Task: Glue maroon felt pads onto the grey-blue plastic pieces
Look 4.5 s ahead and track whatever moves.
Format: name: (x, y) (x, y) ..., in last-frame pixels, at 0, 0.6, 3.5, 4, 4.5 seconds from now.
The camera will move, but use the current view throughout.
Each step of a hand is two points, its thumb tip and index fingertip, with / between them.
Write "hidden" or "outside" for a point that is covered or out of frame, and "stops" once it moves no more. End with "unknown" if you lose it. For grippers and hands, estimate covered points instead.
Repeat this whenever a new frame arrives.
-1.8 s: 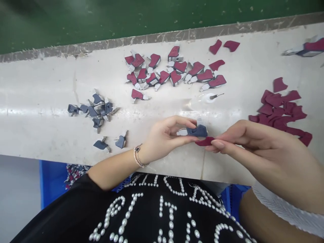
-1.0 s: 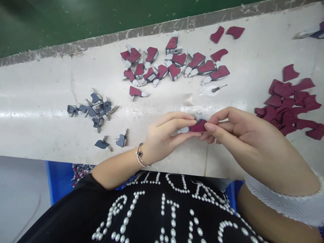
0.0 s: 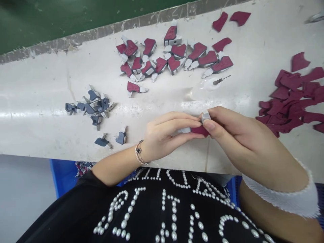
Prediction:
clear glue bottle with needle tip: (210, 84) (210, 84) (198, 88) (201, 88) (269, 107)
grey-blue plastic piece: (198, 126) (198, 134) (186, 87) stops
maroon felt pad: (199, 131) (199, 138) (189, 84) stops
left hand: (203, 139)/(206, 128) (204, 143)/(193, 141) unknown
right hand: (204, 121)/(217, 139) (213, 141)/(191, 123) (199, 114)/(197, 87) (190, 106)/(193, 96) (255, 120)/(249, 89)

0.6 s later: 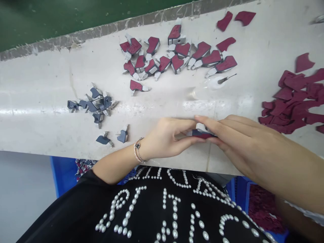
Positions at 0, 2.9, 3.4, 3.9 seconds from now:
clear glue bottle with needle tip: (214, 84) (201, 87) (205, 87) (275, 107)
grey-blue plastic piece: (202, 132) (190, 86) stops
maroon felt pad: (204, 136) (192, 83) stops
right hand: (216, 140)/(194, 122) (202, 113)/(200, 86) (193, 105)/(197, 95) (261, 119)/(254, 89)

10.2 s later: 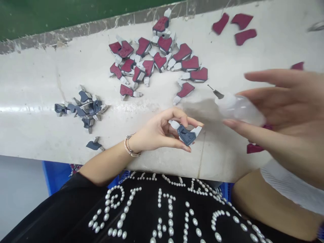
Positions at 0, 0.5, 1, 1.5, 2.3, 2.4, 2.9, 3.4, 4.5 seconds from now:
grey-blue plastic piece: (186, 134) (189, 133) (191, 135) (194, 134) (196, 141) (196, 141) (194, 145) (196, 136) (191, 137)
maroon felt pad: hidden hidden (276, 116) (200, 142) (199, 145) (198, 146) (194, 150) (196, 141) (190, 144)
left hand: (191, 151)/(184, 128) (193, 148)/(186, 129) (198, 153)/(191, 133) (195, 148)/(195, 135) (196, 155)/(197, 145) (195, 156)/(197, 145) (196, 160)/(196, 149) (193, 151)/(194, 135) (196, 151)/(188, 139)

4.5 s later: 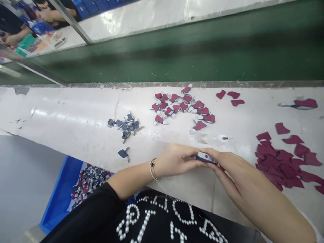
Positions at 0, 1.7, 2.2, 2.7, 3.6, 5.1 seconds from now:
clear glue bottle with needle tip: (219, 140) (260, 164) (246, 165) (235, 166) (235, 162) (244, 169)
grey-blue plastic piece: (205, 157) (186, 120) stops
maroon felt pad: (205, 162) (187, 119) stops
grey-blue plastic piece: (123, 154) (197, 156) (200, 162) (199, 162) (200, 160) (201, 163)
left hand: (209, 167)/(203, 159) (203, 168)/(197, 153) (204, 177)/(199, 160) (205, 174)/(202, 160) (205, 173)/(202, 158) (204, 176)/(202, 160)
right hand: (215, 169)/(204, 156) (248, 175)/(247, 154) (236, 176)/(235, 156) (217, 171)/(223, 164) (212, 165)/(222, 162) (236, 179)/(234, 164)

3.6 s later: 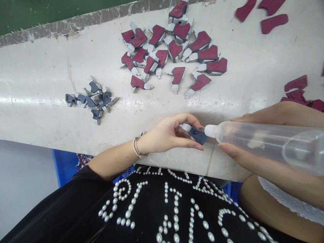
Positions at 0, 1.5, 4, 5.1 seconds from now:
clear glue bottle with needle tip: (268, 143) (275, 147) hidden (229, 124)
grey-blue plastic piece: (197, 134) (200, 137) (201, 141) (209, 159)
left hand: (205, 152)/(200, 130) (203, 154)/(199, 132) (200, 160)/(196, 135) (208, 161)/(197, 137)
right hand: (219, 146)/(234, 138) (258, 165)/(251, 135) unknown

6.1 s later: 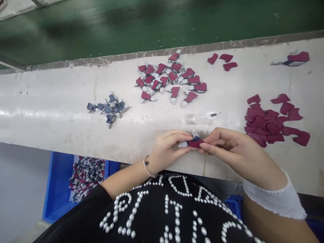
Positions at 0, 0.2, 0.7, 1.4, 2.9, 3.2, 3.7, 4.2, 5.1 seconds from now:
clear glue bottle with needle tip: (209, 117) (209, 117) (209, 117) (209, 117) (209, 117) (209, 117) (209, 117) (221, 116) (249, 110)
grey-blue plastic piece: (194, 140) (194, 140) (194, 142) (192, 143) (193, 143) (192, 146) (135, 82) (145, 78) (145, 78)
maroon felt pad: (196, 144) (195, 143) (195, 145) (194, 147) (195, 149) (194, 153) (136, 82) (146, 76) (146, 76)
grey-blue plastic piece: (112, 99) (112, 99) (112, 99) (112, 99) (112, 99) (112, 99) hidden hidden (191, 115)
left hand: (197, 149)/(195, 139) (196, 149)/(194, 139) (197, 154)/(196, 142) (197, 154)/(198, 144) (202, 157)/(199, 152) (201, 164)/(196, 158) (130, 76)/(135, 81) (122, 97)/(119, 99) (188, 114)/(190, 109)
right hand: (199, 145)/(203, 147) (197, 146)/(201, 146) (198, 144)/(202, 144) (195, 137)/(197, 147) (199, 149)/(185, 141) (196, 151)/(183, 143) (204, 120)/(207, 106) (219, 115)/(212, 103) (225, 129)/(227, 109)

